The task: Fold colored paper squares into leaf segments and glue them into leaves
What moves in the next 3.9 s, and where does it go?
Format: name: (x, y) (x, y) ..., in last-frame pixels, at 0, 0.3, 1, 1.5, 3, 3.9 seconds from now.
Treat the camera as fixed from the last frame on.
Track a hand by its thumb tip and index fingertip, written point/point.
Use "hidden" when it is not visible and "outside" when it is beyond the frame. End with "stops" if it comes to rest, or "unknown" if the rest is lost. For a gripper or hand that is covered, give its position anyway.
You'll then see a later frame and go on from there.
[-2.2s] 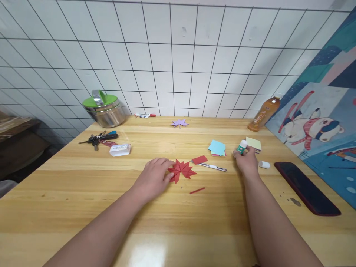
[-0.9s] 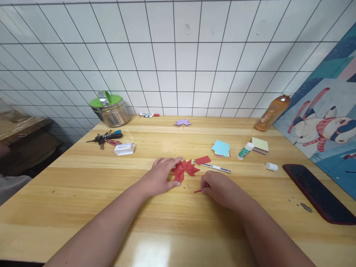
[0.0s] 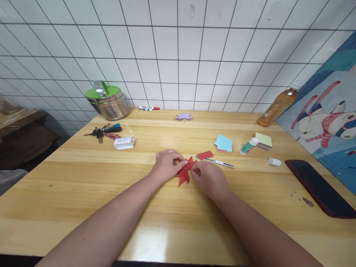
thin red paper stem: hidden hidden hidden (191, 171) (190, 183) (190, 183)
small red paper rectangle: (205, 155) (205, 155) (205, 155) (205, 155) (192, 168) (189, 172)
left hand: (187, 161)/(185, 163) (186, 161)/(184, 164) (186, 165)/(184, 164) (180, 157)/(179, 159) (177, 159)/(179, 153) (184, 169)/(182, 173)
right hand: (194, 172)/(195, 175) (194, 173)/(194, 178) (193, 173)/(193, 179) (198, 165)/(197, 169) (198, 167)/(198, 156) (195, 167)/(194, 168)

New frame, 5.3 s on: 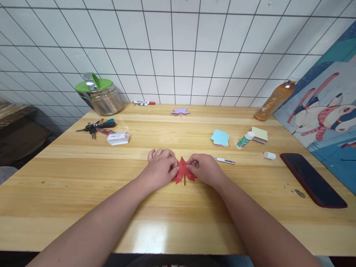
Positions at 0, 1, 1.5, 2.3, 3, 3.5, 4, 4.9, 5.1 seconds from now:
red paper maple leaf: (183, 171) (185, 167) (186, 168) (185, 165) (180, 159) (183, 156) (182, 155) (188, 145) (181, 152)
thin red paper stem: (185, 180) (184, 180) (184, 179) (184, 176) hidden hidden hidden (190, 158) (184, 165)
left hand: (177, 167)/(175, 170) (178, 180)/(184, 177) (185, 191)/(185, 172) (176, 175)/(188, 169) (165, 151)/(172, 150) (185, 180)/(187, 158) (186, 175)/(187, 155) (174, 151)/(183, 143) (177, 150)/(184, 149)
right hand: (190, 166)/(189, 168) (189, 168)/(191, 160) (190, 166)/(194, 160) (189, 169)/(195, 172) (182, 172)/(183, 172) (187, 171)/(187, 168) (187, 170)/(188, 166) (192, 160)/(191, 163) (186, 166)/(186, 168)

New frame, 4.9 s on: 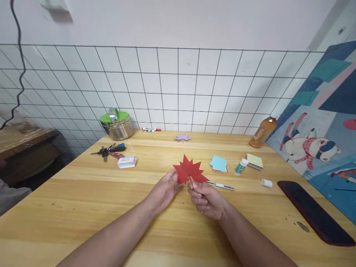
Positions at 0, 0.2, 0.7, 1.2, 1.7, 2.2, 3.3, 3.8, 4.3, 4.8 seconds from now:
red paper maple leaf: (189, 171) (183, 177) (179, 172) (180, 174) (180, 174) (182, 173) (184, 168) (182, 170) stops
thin red paper stem: (191, 182) (186, 190) (180, 183) (180, 185) (180, 184) (181, 184) (186, 178) stops
left hand: (177, 176)/(186, 168) (180, 175)/(186, 174) (177, 173)/(178, 171) (178, 174)/(179, 173) (181, 175)/(182, 171) (180, 175)/(178, 164) (177, 173)/(180, 169) (180, 176)/(178, 169) stops
right hand: (193, 185)/(192, 188) (188, 191)/(188, 193) (179, 187)/(176, 194) (179, 187)/(179, 191) (179, 187)/(180, 192) (180, 186)/(181, 191) (187, 180)/(187, 183) (185, 183)/(185, 186) stops

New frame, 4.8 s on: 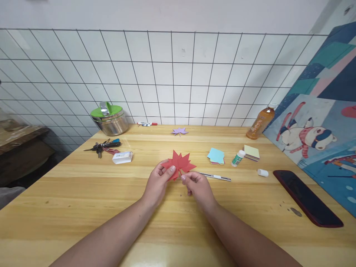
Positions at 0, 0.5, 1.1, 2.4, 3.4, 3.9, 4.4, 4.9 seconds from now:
left hand: (175, 167)/(173, 161) (175, 168)/(173, 161) (177, 169)/(173, 158) (180, 172)/(178, 167) (180, 173)/(174, 164) (180, 172)/(176, 164) (180, 172)/(175, 164) (178, 171)/(174, 163)
right hand: (182, 175)/(182, 180) (181, 177)/(181, 182) (182, 175)/(182, 178) (190, 175)/(193, 169) (188, 171)/(186, 177) (183, 174)/(185, 182) (184, 174)/(184, 180) (183, 178)/(185, 184)

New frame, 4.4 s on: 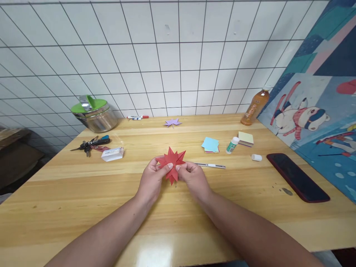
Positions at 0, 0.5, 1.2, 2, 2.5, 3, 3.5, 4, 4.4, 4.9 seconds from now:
red paper maple leaf: (172, 163) (170, 164) (166, 160) (166, 163) (166, 163) (167, 164) (179, 138) (186, 120) (187, 125) (187, 126)
left hand: (172, 164)/(167, 157) (170, 163)/(166, 155) (158, 158)/(164, 157) (164, 161)/(162, 157) (166, 162)/(162, 158) (167, 163)/(163, 157) (157, 155)/(157, 150) (162, 156)/(163, 154) (165, 160)/(167, 158) (166, 160)/(169, 159)
right hand: (176, 166)/(178, 172) (177, 170)/(179, 176) (180, 169)/(171, 168) (176, 169)/(174, 173) (175, 169)/(173, 173) (174, 171)/(173, 175) (182, 143)/(182, 148) (186, 125)/(186, 128) (189, 127)/(189, 131) (189, 131)/(190, 133)

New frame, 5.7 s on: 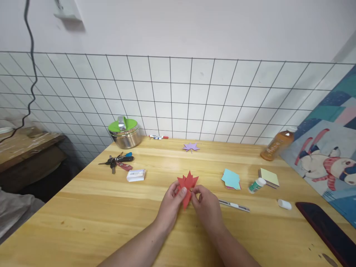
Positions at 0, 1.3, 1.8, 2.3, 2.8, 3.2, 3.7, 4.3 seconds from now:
red paper maple leaf: (187, 185) (183, 186) (183, 185) (181, 186) (180, 184) (182, 184) (202, 173) (191, 179)
thin red paper stem: hidden (188, 193) (188, 193) hidden hidden hidden (203, 181) (192, 188)
left hand: (185, 187)/(185, 179) (183, 188)/(182, 183) (183, 187)/(182, 184) (182, 187)/(181, 185) (182, 187)/(180, 183) (182, 186)/(181, 182) (174, 182)/(178, 181) (185, 192)/(184, 181)
right hand: (193, 192)/(192, 195) (192, 195)/(198, 195) (190, 196)/(196, 197) (189, 198)/(195, 198) (190, 195)/(188, 196) (190, 194)/(188, 196) (205, 185)/(203, 185) (195, 192)/(193, 192)

